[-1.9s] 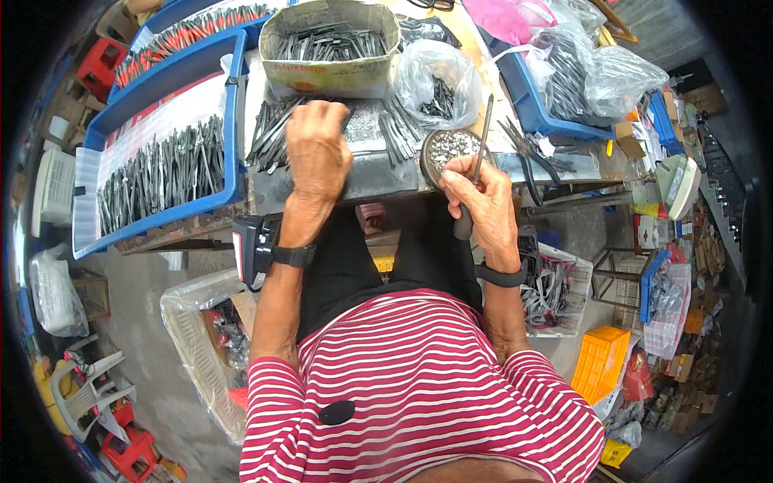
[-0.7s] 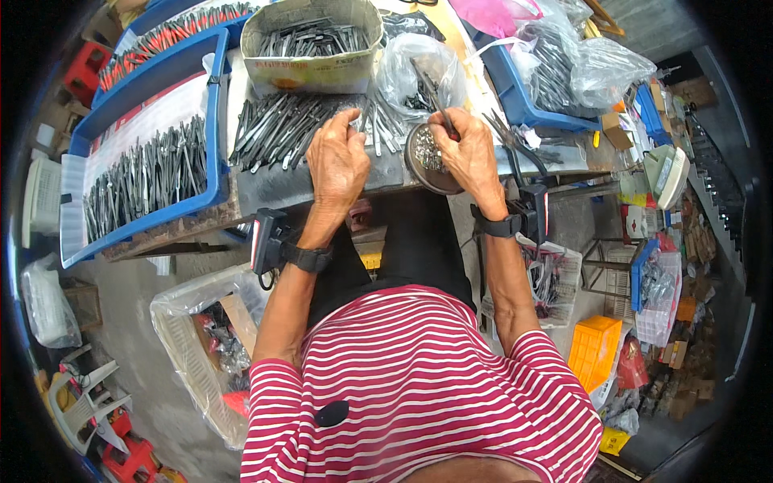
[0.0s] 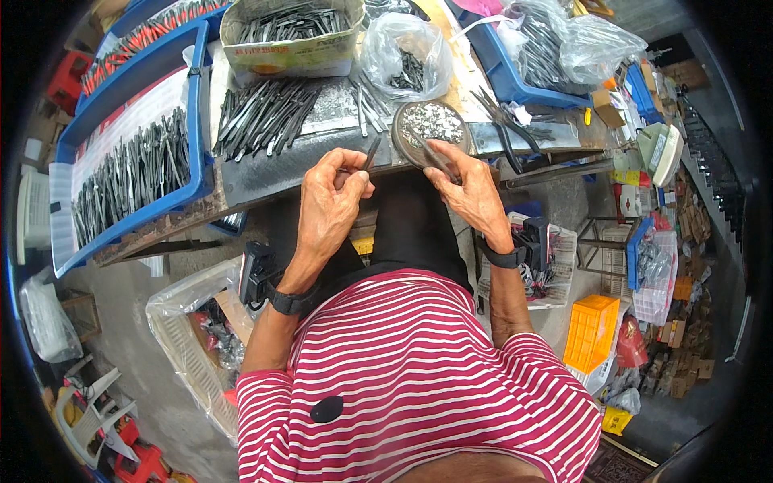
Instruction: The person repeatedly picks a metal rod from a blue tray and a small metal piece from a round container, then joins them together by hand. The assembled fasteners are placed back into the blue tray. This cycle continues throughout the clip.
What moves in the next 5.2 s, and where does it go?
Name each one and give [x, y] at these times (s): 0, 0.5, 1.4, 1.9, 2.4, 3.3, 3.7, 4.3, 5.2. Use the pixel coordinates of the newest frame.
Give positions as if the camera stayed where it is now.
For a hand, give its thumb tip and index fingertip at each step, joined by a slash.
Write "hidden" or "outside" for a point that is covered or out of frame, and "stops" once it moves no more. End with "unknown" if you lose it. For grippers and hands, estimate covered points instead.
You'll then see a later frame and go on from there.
metal file with dark handle: [440, 163] [429, 172] [437, 166] [455, 166] [457, 175] [461, 169] [461, 165] [457, 165] [454, 164]
thin black rod: [367, 163] [369, 176] [383, 185] [395, 177] [400, 170] [399, 176] [400, 178] [398, 179] [394, 186]
left hand: [363, 173]/[366, 166] [368, 185]/[371, 178] [386, 194]/[385, 184] [398, 185]/[399, 177] [404, 178]/[401, 171] [401, 187]/[399, 178] [402, 190]/[399, 179] [401, 192]/[397, 180] [399, 196]/[394, 186]
right hand: [431, 173]/[433, 147] [423, 176]/[425, 149] [428, 167]/[430, 157] [427, 164]/[430, 163] [414, 182]/[413, 184] [424, 172]/[421, 176] [423, 167]/[421, 170] [421, 170]/[419, 171] [416, 169]/[411, 172]

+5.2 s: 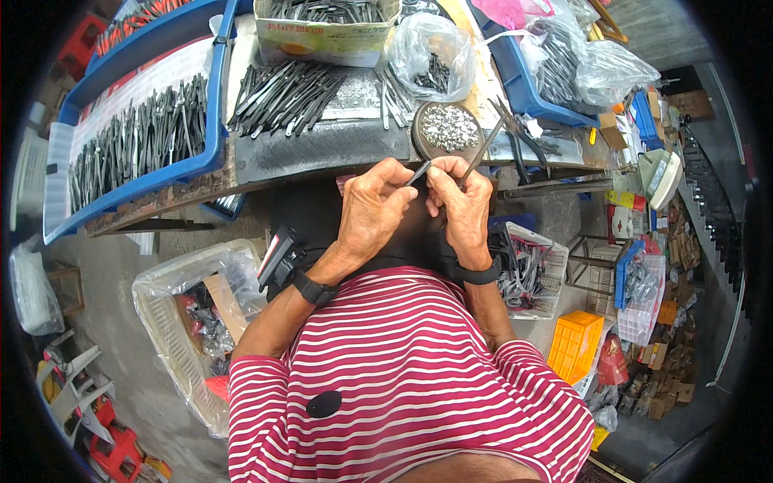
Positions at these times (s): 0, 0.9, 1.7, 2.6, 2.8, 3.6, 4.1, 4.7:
metal file with dark handle: [471, 167] [461, 131] [413, 94] [432, 85] [467, 110] [465, 127] stops
thin black rod: [409, 181] [405, 158] [390, 154] [388, 154] [393, 157] stops
left hand: [413, 192]/[409, 182] [405, 164]/[402, 157] [392, 161]/[389, 152] [391, 158]/[388, 150] [395, 161]/[391, 151] [398, 168]/[393, 160] stops
right hand: [433, 167]/[428, 169] [423, 145]/[419, 148] [423, 98]/[422, 94] [432, 90]/[432, 77] [429, 108]/[423, 110] [428, 123]/[421, 128] [426, 126]/[419, 126] [423, 129]/[419, 128]

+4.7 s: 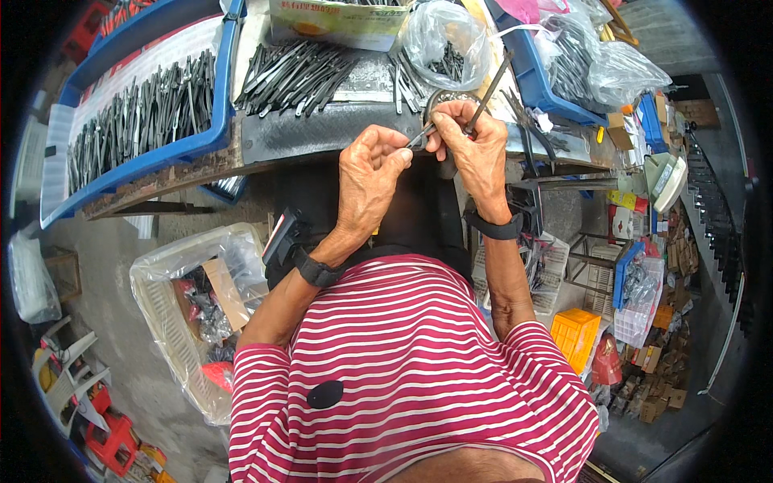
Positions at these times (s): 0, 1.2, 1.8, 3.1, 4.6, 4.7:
metal file with dark handle: [476, 117] [473, 128] [481, 119] [477, 73] [529, 162] [526, 165]
thin black rod: [408, 146] [407, 147] [402, 128] [391, 114] [417, 127] [418, 128]
small dark metal piece: [426, 132] [421, 139] [419, 119] [402, 106] [429, 112] [430, 113]
left hand: [409, 155]/[406, 146] [403, 156]/[404, 149] [394, 133]/[401, 125] [394, 117]/[393, 112] [412, 132]/[417, 124] [413, 133]/[418, 125]
right hand: [437, 115]/[433, 114] [431, 121]/[429, 121] [432, 108]/[430, 105] [490, 54]/[487, 41] [497, 150]/[495, 138] [493, 154]/[492, 142]

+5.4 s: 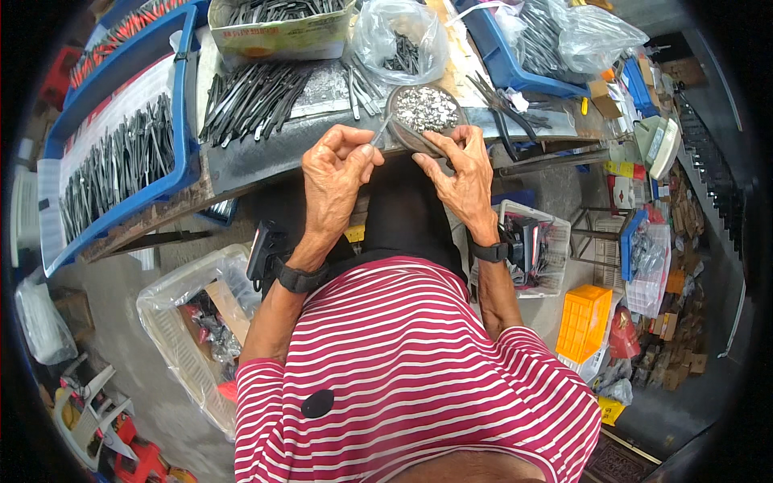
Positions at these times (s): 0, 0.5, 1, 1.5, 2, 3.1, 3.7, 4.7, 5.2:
metal file with dark handle: [437, 152] [449, 149] [456, 132] [440, 129] [444, 126] [414, 101] [410, 101] [405, 108] [397, 107]
thin black rod: [374, 141] [380, 145] [379, 137] [375, 137] [377, 143] [346, 118] [342, 117] stops
small dark metal piece: [385, 123] [391, 130] [386, 118] [381, 120] [392, 123] [353, 97] [348, 97] stops
left hand: [374, 145]/[375, 136] [380, 149]/[380, 142] [374, 142]/[375, 132] [368, 143]/[373, 135] [369, 149]/[372, 141] [338, 132]/[340, 119] [334, 126]/[337, 116] stops
right hand: [423, 159]/[432, 133] [428, 151]/[433, 145] [404, 136]/[409, 132] [382, 138]/[391, 125] [386, 142]/[401, 121] [354, 113]/[361, 94] [350, 114]/[357, 91] [352, 106]/[349, 96] [344, 109]/[351, 92]

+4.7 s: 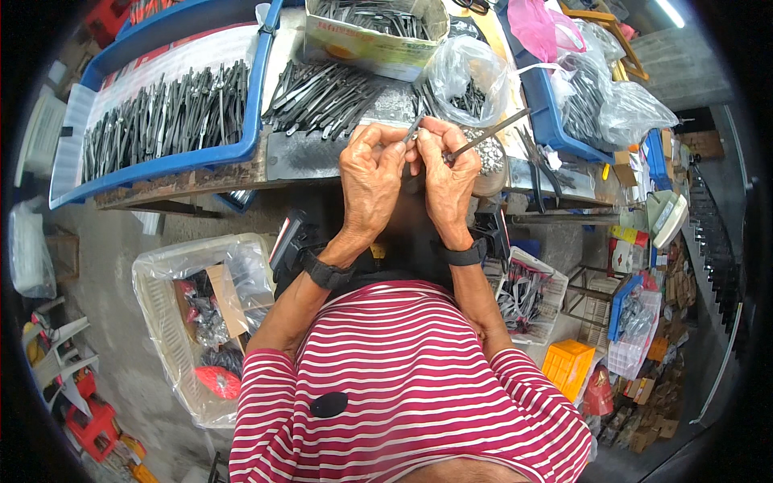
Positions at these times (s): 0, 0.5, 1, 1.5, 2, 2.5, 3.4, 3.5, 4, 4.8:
metal file with dark handle: [467, 147] [462, 145] [463, 145] [462, 145] [443, 140] [440, 140] [482, 142] [482, 143] [508, 161] [492, 185]
thin black rod: [407, 138] [409, 138] [411, 134] [405, 140] [400, 136] [413, 132] [315, 74] [316, 76] hidden hidden
left hand: [402, 143]/[408, 139] [401, 141]/[407, 137] [403, 141]/[407, 132] [398, 144]/[404, 136] [392, 142]/[397, 134] [407, 148]/[411, 143] [309, 82]/[314, 71] [306, 85]/[311, 74] [403, 107]/[405, 101] [405, 100]/[401, 86]
right hand: [422, 133]/[420, 122] [415, 133]/[422, 119] [421, 132]/[424, 114] [432, 126]/[424, 116] [410, 137]/[408, 129] [419, 132]/[414, 146] [458, 136]/[450, 133] [457, 140]/[449, 137] [490, 152]/[482, 147] [472, 188]/[486, 174]

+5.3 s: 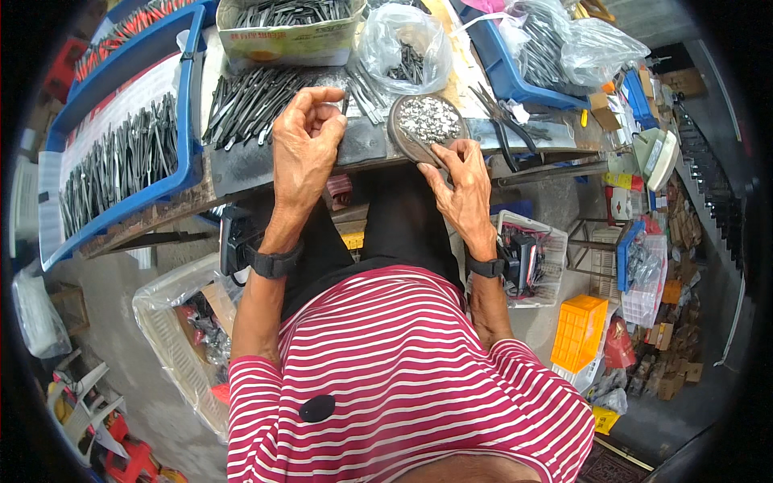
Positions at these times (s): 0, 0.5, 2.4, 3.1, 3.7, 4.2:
metal file with dark handle: [436, 161] [430, 164] [448, 144] [445, 146] [438, 146] [435, 144]
thin black rod: [344, 109] [375, 171] [393, 148] [394, 147] [389, 151] [391, 154]
left hand: [341, 119]/[341, 98] [378, 160]/[379, 139] [394, 159]/[398, 146] [392, 157]/[394, 147] stops
right hand: [426, 167]/[438, 147] [424, 163]/[424, 153] [410, 132]/[409, 134] [405, 135]/[408, 138] [403, 136]/[403, 140] [402, 140]/[401, 136]

